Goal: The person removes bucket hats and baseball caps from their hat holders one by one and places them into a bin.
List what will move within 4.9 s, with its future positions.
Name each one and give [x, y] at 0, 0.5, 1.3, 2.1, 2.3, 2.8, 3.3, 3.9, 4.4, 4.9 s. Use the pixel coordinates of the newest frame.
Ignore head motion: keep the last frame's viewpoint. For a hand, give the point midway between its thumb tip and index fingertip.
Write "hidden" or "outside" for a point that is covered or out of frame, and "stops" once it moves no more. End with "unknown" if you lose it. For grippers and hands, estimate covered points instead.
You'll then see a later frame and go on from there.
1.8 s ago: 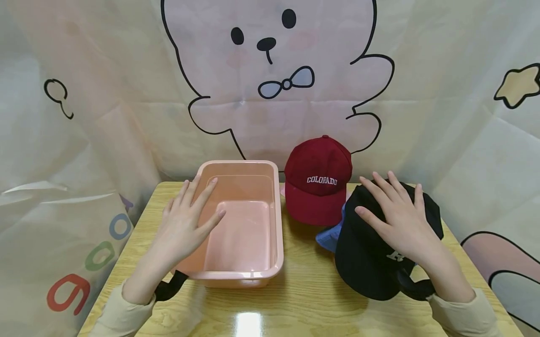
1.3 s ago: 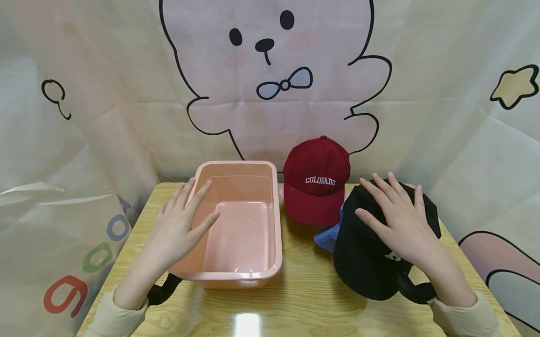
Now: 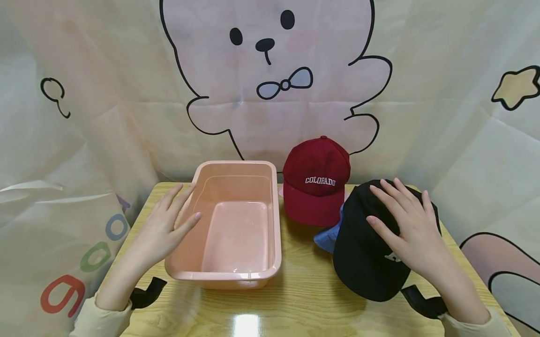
left hand: [201, 200] [194, 197] [185, 199] [180, 205] [179, 206] [182, 213] [182, 216] stops
right hand: [374, 205] [379, 207] [385, 210] [392, 211] [392, 211] [394, 211] [396, 211] [403, 209] stops

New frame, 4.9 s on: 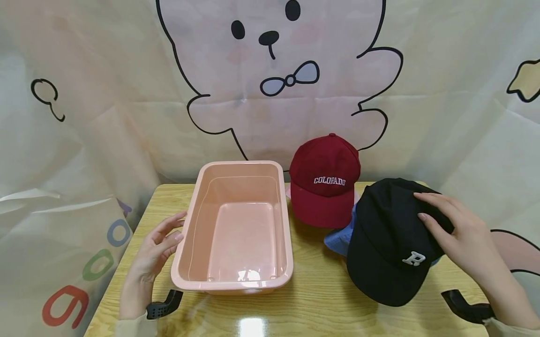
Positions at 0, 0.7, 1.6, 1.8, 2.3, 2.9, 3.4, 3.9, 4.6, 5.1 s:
black baseball cap with white R: [395, 240] [395, 238] [399, 235] [400, 234] [399, 233] [401, 233] [400, 232] [396, 230] [386, 231] [381, 228]
right hand: [423, 205] [429, 204] [445, 202] [447, 201] [450, 203] [454, 211] [453, 211] [451, 209] [437, 205] [435, 200]

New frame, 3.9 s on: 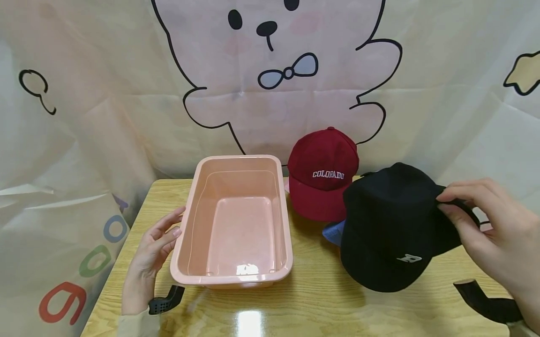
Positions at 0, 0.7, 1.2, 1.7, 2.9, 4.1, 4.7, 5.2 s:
black baseball cap with white R: [396, 225] [386, 226] [381, 223] [369, 222] [324, 218] [270, 214] [250, 209] [242, 209]
right hand: [450, 204] [438, 200] [435, 195] [423, 190] [370, 176] [303, 161] [269, 157] [252, 155]

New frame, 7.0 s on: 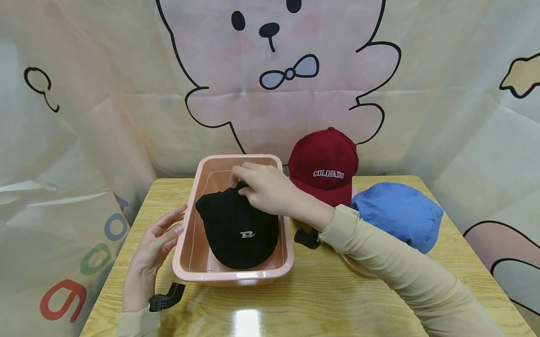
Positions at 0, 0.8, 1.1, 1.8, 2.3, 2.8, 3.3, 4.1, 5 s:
right hand: [240, 189] [245, 193] [242, 191] [241, 193] [240, 190] [241, 186] [244, 182] [250, 181] [271, 184]

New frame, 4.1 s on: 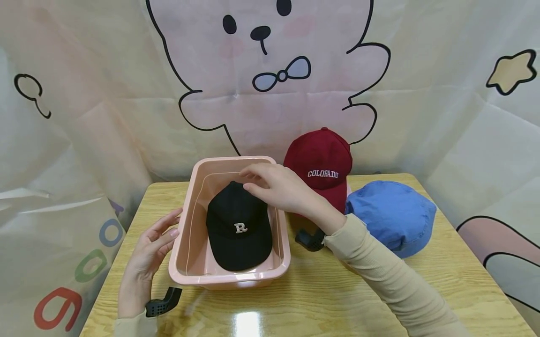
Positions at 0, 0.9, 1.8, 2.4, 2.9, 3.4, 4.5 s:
right hand: [245, 182] [266, 185] [303, 189] [333, 188] [350, 193] [360, 195] [385, 205]

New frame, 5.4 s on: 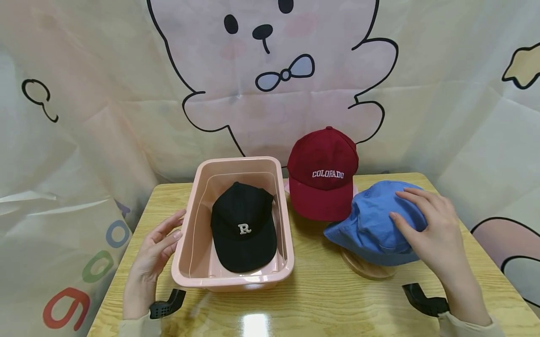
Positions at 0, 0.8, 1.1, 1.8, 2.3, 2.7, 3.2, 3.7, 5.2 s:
blue bucket hat: [386, 224] [386, 224] [386, 224] [383, 222] [381, 225] [380, 227] [383, 229] [391, 230] [398, 221]
right hand: [401, 207] [400, 208] [400, 209] [401, 206] [404, 203] [406, 204] [409, 202] [420, 193] [436, 184]

